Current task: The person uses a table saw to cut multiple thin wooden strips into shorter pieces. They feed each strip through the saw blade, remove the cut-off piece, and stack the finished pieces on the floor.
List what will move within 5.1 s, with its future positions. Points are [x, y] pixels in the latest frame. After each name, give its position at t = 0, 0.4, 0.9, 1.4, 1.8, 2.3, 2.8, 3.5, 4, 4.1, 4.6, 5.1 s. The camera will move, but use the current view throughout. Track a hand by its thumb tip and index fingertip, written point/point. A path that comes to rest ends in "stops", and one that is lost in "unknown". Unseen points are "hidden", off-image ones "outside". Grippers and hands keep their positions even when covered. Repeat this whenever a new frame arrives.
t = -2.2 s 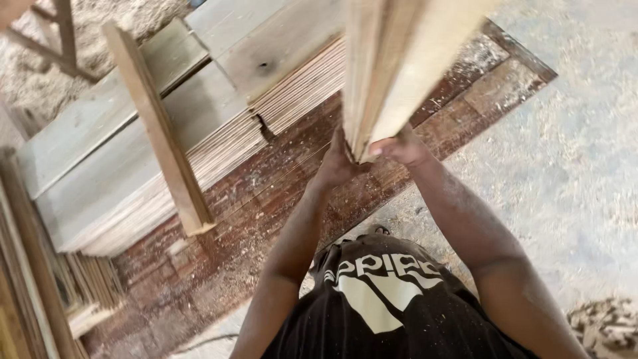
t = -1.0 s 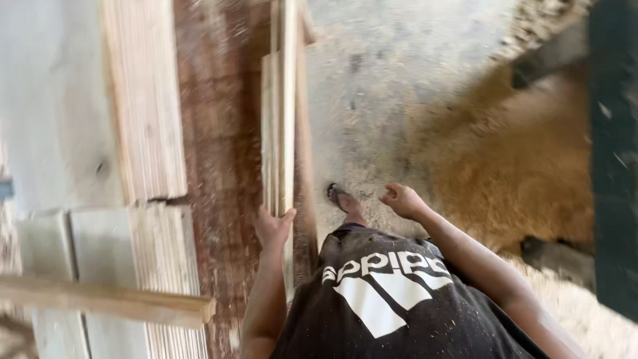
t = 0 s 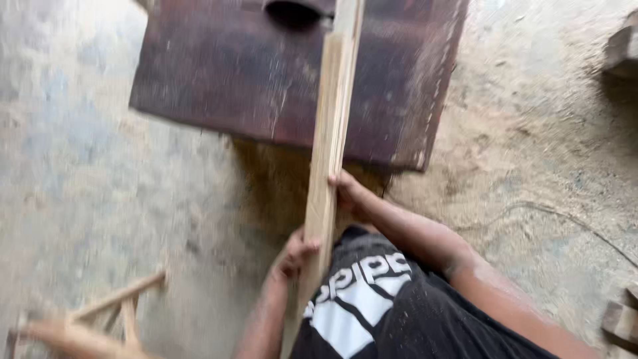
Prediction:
bundle of pale wooden strips: [327, 160] [333, 148] [336, 130] [330, 136] [311, 111] [299, 111] [281, 129] [295, 183] [333, 217] [336, 215] [324, 229] [270, 50]
bunch of short wooden offcuts: hidden hidden hidden hidden hidden hidden [313, 2] [313, 2] [339, 10] [373, 20] hidden hidden
left hand: [317, 241]/[321, 213] [333, 197]/[304, 170] [328, 194]/[312, 177] [305, 224]/[325, 217] [266, 178]/[275, 189] [255, 178]/[264, 190] [246, 175]/[255, 186] [272, 233]/[277, 234] [322, 275]/[329, 273] [322, 274]/[328, 271] [307, 282]/[304, 280] [331, 86]/[306, 78]
right hand: [328, 176]/[312, 168] [366, 147]/[361, 116] [346, 112]/[321, 101] [342, 118]/[323, 112] [328, 95]/[300, 91] [305, 96]/[285, 89] [298, 91]/[276, 84] [341, 1]/outside [353, 13]/[332, 2] [394, 13]/[371, 9] outside [322, 125]/[266, 107]

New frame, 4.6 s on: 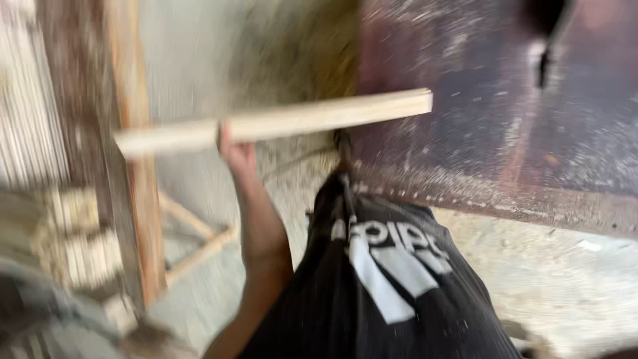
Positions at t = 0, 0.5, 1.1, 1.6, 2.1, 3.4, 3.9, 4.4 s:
bundle of pale wooden strips: [279, 122] [380, 53] [483, 32] [422, 70] [163, 54] outside hidden hidden
left hand: [222, 121]/[225, 116] [339, 144]/[356, 107] [373, 212]/[413, 152] [316, 211]/[301, 174] [219, 192]/[203, 176] [160, 123]/[170, 139] [126, 139]/[137, 154] [75, 237]/[55, 264]
right hand: [542, 208]/[616, 154] [319, 131]/[343, 49] [370, 190]/[440, 136] [389, 121]/[369, 104] [166, 81]/[174, 85] outside unknown

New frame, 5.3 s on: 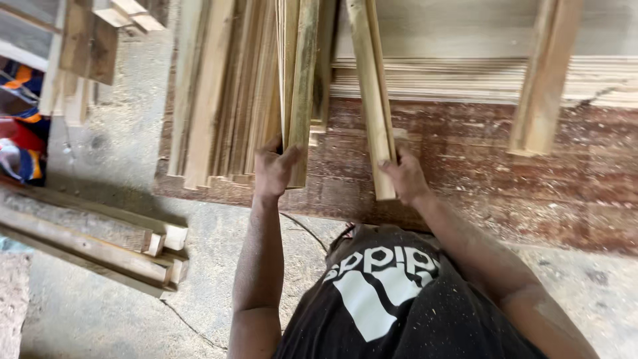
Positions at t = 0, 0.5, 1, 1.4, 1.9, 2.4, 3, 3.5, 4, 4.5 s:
bundle of yellowish wooden strips: [371, 85] [461, 41] [448, 55] [429, 74] [420, 84] [418, 97] [416, 101] [414, 89] [436, 74] [438, 61]
left hand: [297, 145]/[291, 149] [394, 154]/[381, 152] [401, 157]/[387, 149] [405, 163]/[387, 139] [396, 170]/[389, 145] [397, 176]/[385, 147] [389, 175]/[395, 159] [402, 174]/[385, 141] [277, 136]/[261, 109] [339, 142]/[343, 138]
right hand: [378, 159]/[377, 146] [414, 160]/[439, 129] [410, 156]/[430, 134] [409, 155]/[416, 151] [402, 164]/[399, 151] [400, 173]/[397, 163] [402, 171]/[395, 158] [400, 163]/[392, 152] [404, 167]/[385, 162] [387, 165]/[379, 165]

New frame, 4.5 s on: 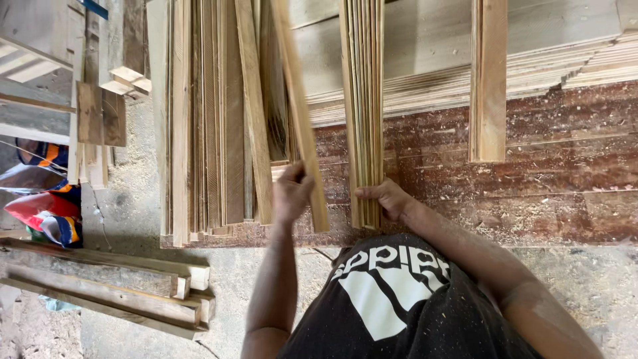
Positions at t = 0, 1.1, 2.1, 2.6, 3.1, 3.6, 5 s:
bundle of tan wooden strips: [488, 62] [488, 62] [512, 28] [500, 51] [495, 51] [489, 51] [489, 51]
bundle of yellowish wooden strips: [364, 100] [458, 24] outside [499, 16] [425, 78] stops
bundle of mixed brown wooden strips: hidden hidden hidden hidden [250, 132] [295, 115] [367, 103]
left hand: [310, 177]/[314, 172] [425, 70]/[413, 57] [451, 13]/[415, 13] [470, 22]/[455, 3] [259, 198]/[236, 166] [301, 194]/[302, 177] [374, 191]/[360, 174]
right hand: [361, 191]/[356, 190] [496, 83]/[498, 86] outside [467, 25]/outside unknown

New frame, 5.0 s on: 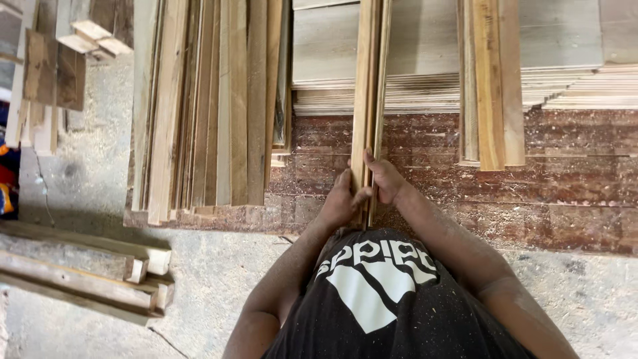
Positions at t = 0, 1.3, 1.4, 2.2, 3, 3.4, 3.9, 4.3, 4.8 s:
bundle of mixed brown wooden strips: [371, 100] [370, 100] [370, 98] [372, 105] [372, 105] [368, 109] stops
single thin pinkish wooden strip: hidden [255, 80] [270, 85] [298, 110] [315, 171] [331, 165] stops
left hand: [369, 188]/[354, 170] [268, 164]/[268, 162] [284, 168]/[282, 164] [305, 196]/[305, 187] [278, 239]/[261, 210] [286, 178]/[284, 166] [331, 198]/[332, 182] [243, 184]/[221, 164] [250, 180]/[231, 154]
right hand: [367, 155]/[350, 165] [353, 176]/[355, 179] [353, 176]/[355, 178] [358, 176]/[361, 173] [358, 173]/[359, 171] [351, 165]/[352, 172] [349, 174]/[352, 192] [348, 174]/[348, 176] [348, 174]/[349, 174]

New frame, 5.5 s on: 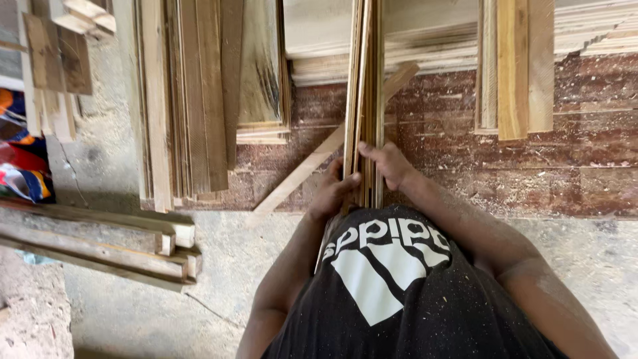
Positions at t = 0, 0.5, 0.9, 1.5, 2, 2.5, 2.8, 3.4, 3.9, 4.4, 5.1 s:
bundle of mixed brown wooden strips: [365, 95] [366, 112] [365, 114] [368, 93] [353, 77] [358, 68] [361, 61] [371, 48] [376, 48] outside [386, 6]
left hand: [358, 175]/[350, 159] [364, 179]/[364, 161] [360, 181]/[361, 160] [365, 168]/[350, 150] [270, 157]/[263, 145] [348, 161]/[330, 132] [340, 145]/[342, 130] [374, 68]/[385, 69] [353, 51]/[391, 59] [374, 81]/[359, 42] [399, 46]/[376, 17]
right hand: [360, 146]/[353, 150] [368, 155]/[364, 146] [369, 159]/[365, 146] [357, 155]/[354, 146] [346, 153]/[341, 146] [354, 150]/[346, 142] [348, 148]/[343, 135] [366, 143]/[369, 147] [364, 157]/[367, 128] [365, 131]/[386, 65] [479, 66]/[497, 36]

